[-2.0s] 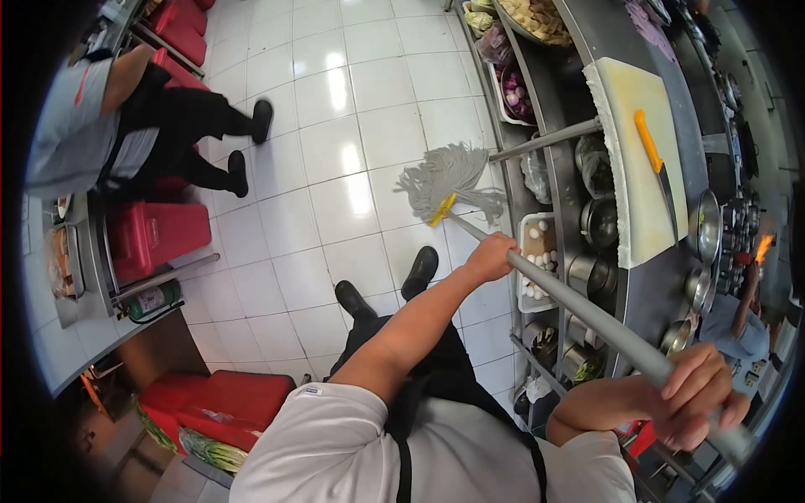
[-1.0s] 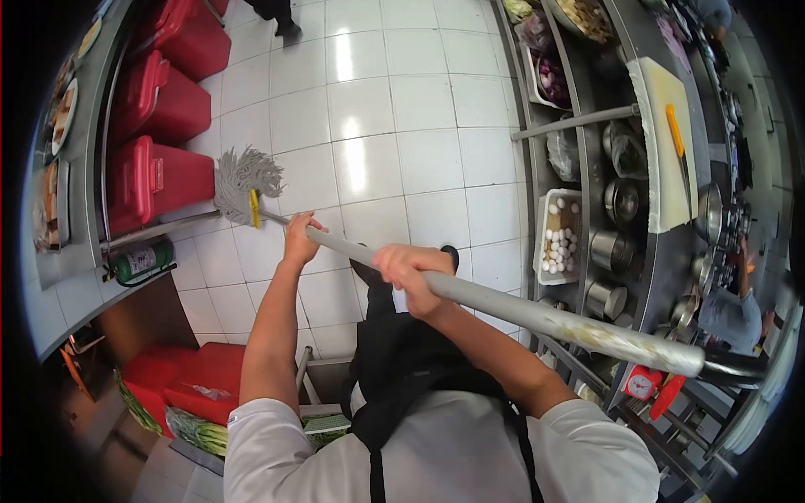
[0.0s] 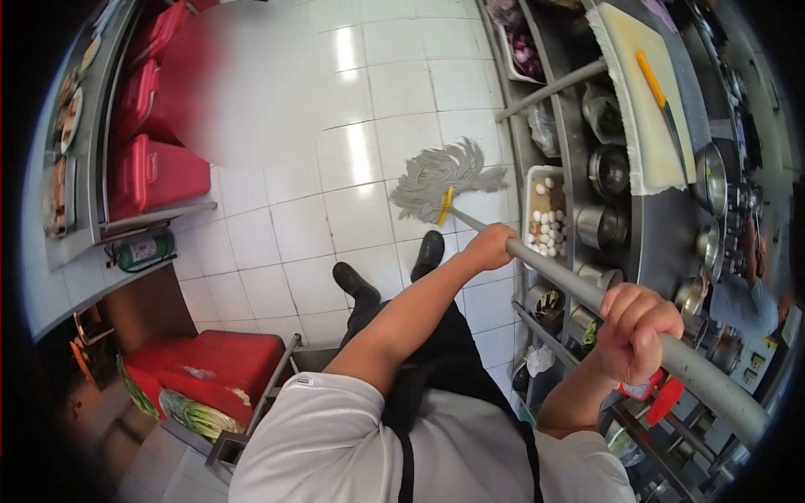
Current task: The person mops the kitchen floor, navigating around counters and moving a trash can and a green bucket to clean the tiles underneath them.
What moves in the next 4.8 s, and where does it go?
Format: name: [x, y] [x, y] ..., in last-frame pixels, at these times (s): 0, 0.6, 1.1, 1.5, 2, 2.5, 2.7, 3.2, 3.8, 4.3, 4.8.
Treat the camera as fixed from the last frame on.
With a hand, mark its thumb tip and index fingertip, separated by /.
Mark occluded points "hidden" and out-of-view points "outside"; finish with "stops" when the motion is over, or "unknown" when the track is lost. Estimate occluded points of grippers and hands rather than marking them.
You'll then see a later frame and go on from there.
grey string mop with long handle: [528, 257] [247, 292] [238, 290] [177, 314] [160, 301] [163, 357] [156, 353] [168, 335] [161, 389] [169, 349] [187, 375]
left hand: [522, 245]/[510, 248] [268, 267]/[265, 273] [261, 268]/[250, 274] [227, 264]/[228, 279] [178, 275]/[169, 277] [209, 302]/[208, 315] [191, 303]/[191, 314] [183, 319]/[175, 317] [192, 336]/[196, 348] [186, 333]/[178, 333] [215, 319]/[214, 331]
right hand: [646, 333]/[637, 338] [230, 337]/[245, 340] [215, 323]/[220, 314] [103, 420]/[120, 391] [144, 341]/[147, 339] [107, 445]/[112, 426] [108, 424]/[113, 405] [156, 363]/[156, 361] [115, 447]/[113, 439] [158, 379]/[160, 376] [153, 449]/[159, 442]

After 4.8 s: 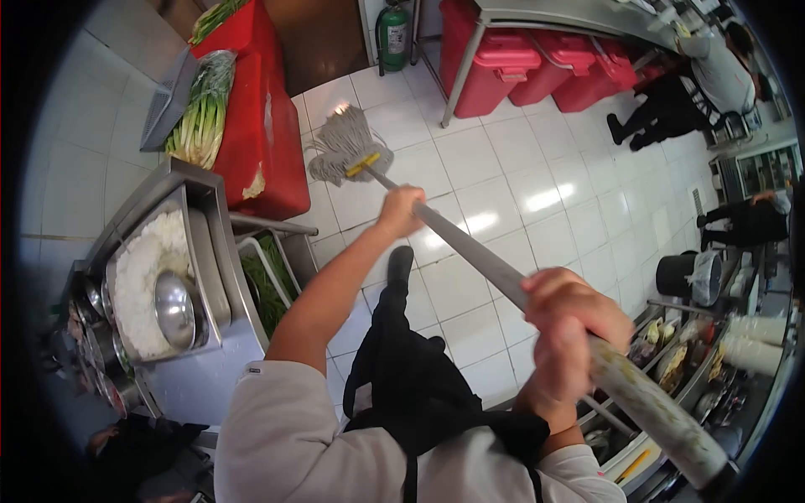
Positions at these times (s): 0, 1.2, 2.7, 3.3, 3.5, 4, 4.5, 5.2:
grey string mop with long handle: [438, 223] [437, 430] outside [401, 428] [399, 434] outside outside [370, 455]
left hand: [435, 212]/[418, 208] [399, 368]/[398, 359] [446, 473]/[446, 466] [386, 374]/[383, 368] [379, 381]/[375, 376] [461, 491]/[459, 482] outside/[453, 499] [365, 400]/[365, 397]
right hand: [559, 324]/[546, 321] outside outside [429, 499]/[421, 498] outside outside outside outside

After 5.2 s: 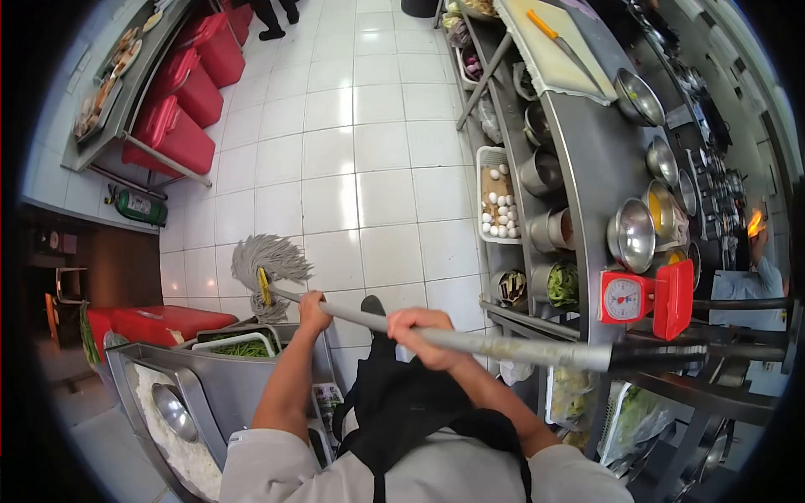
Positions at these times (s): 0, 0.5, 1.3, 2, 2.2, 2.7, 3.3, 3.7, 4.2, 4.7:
grey string mop with long handle: [345, 313] [521, 364] [514, 264] [474, 177] [514, 268] [581, 448] [480, 471] [461, 479] [550, 498] outside
left hand: [331, 305]/[325, 303] [497, 333]/[479, 331] [486, 248]/[493, 230] [454, 259]/[440, 223] [487, 277]/[476, 238] [555, 415]/[561, 407] [462, 428]/[453, 429] [435, 436]/[426, 437] [540, 454]/[531, 454] [494, 483]/[490, 481]
right hand: [397, 329]/[399, 335] [620, 437]/[619, 434] [581, 326]/[584, 327] [473, 208]/[477, 209] [518, 311]/[521, 309] outside/[641, 499] outside outside outside outside

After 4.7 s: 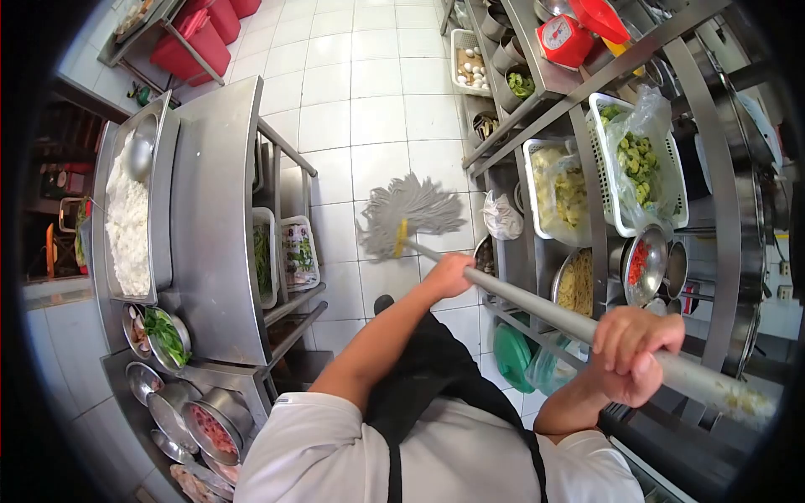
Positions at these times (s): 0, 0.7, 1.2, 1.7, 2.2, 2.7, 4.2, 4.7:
grey string mop with long handle: [488, 282] [437, 321] [565, 339] [491, 368] [439, 368] [553, 432] [473, 445] [521, 473]
left hand: [473, 278]/[467, 273] [414, 293]/[404, 295] [541, 311]/[537, 306] [474, 341]/[467, 334] [408, 328]/[404, 328] [526, 392]/[519, 388] [445, 390]/[443, 383] [506, 426]/[501, 422]
right hand: [649, 358]/[646, 353] [557, 395]/[554, 392] [658, 428]/[658, 420] [612, 458]/[613, 447] [537, 437]/[537, 436] [627, 501]/[627, 493] outside outside

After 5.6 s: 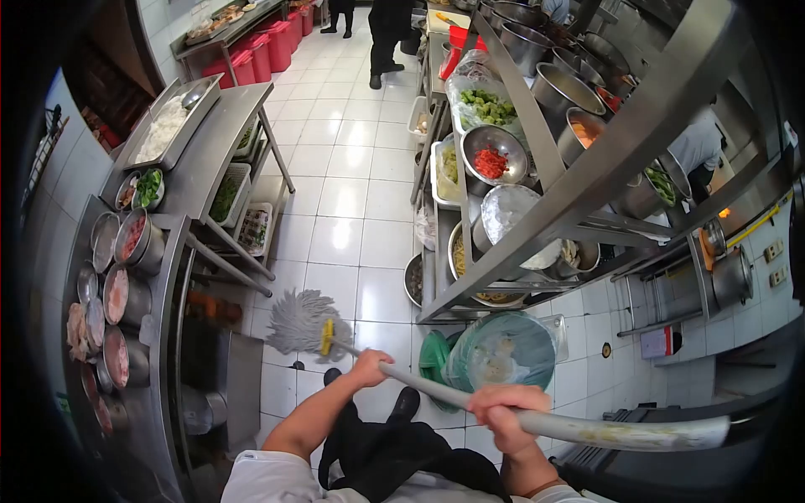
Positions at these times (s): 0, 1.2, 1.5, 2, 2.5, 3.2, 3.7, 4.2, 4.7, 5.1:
grey string mop with long handle: [406, 377] [321, 382] [374, 400] [363, 417] [325, 395] [362, 410] [291, 468] [289, 497] [306, 461] outside
left hand: [392, 371]/[391, 366] [315, 370]/[316, 368] [385, 382]/[383, 380] [375, 405]/[369, 401] [321, 379]/[317, 372] [371, 391]/[366, 392] [315, 452]/[311, 453] [302, 487]/[295, 488] [342, 427]/[336, 429] [337, 472]/[339, 475]
right hand: [490, 408]/[481, 405] [368, 434]/[367, 439] [421, 488]/[421, 478] [419, 501]/[437, 488] [373, 443]/[371, 442] [459, 434]/[444, 427] [282, 491]/[288, 487] outside outside/[264, 495] outside

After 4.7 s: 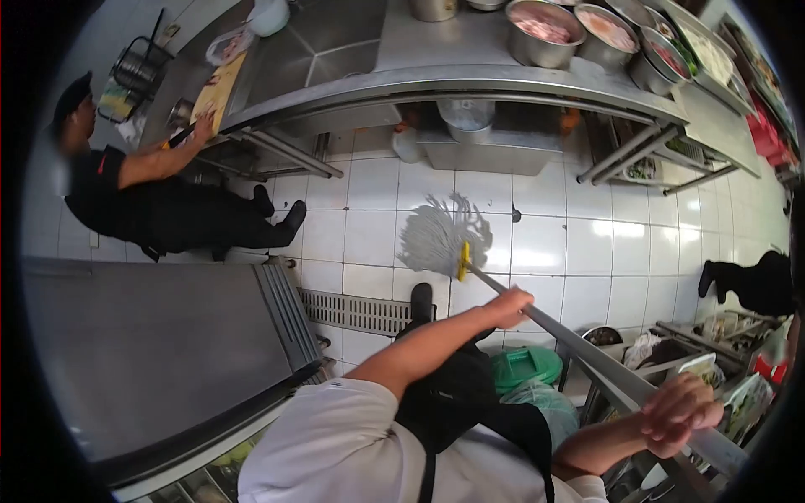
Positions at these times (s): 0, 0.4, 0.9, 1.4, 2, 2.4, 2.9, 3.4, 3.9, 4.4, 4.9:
grey string mop with long handle: [546, 322] [446, 313] [316, 208] [305, 269] [320, 287] [391, 345] [335, 309] [319, 318] [431, 409] [376, 391] [279, 325]
left hand: [527, 317]/[524, 311] [459, 303]/[451, 302] [343, 203]/[340, 190] [360, 262]/[349, 260] [337, 271]/[334, 263] [435, 328]/[428, 323] [381, 298]/[372, 299] [330, 304]/[326, 297] [466, 374]/[464, 365] [422, 370]/[417, 365] [311, 313]/[307, 311]
right hand: [681, 433]/[691, 419] [540, 452]/[548, 446] [285, 246]/[295, 247] [240, 330]/[260, 327] [303, 342]/[308, 342] [371, 499]/[382, 479] [300, 395]/[315, 380] [314, 363]/[314, 361] outside outside [242, 383]/[249, 375]

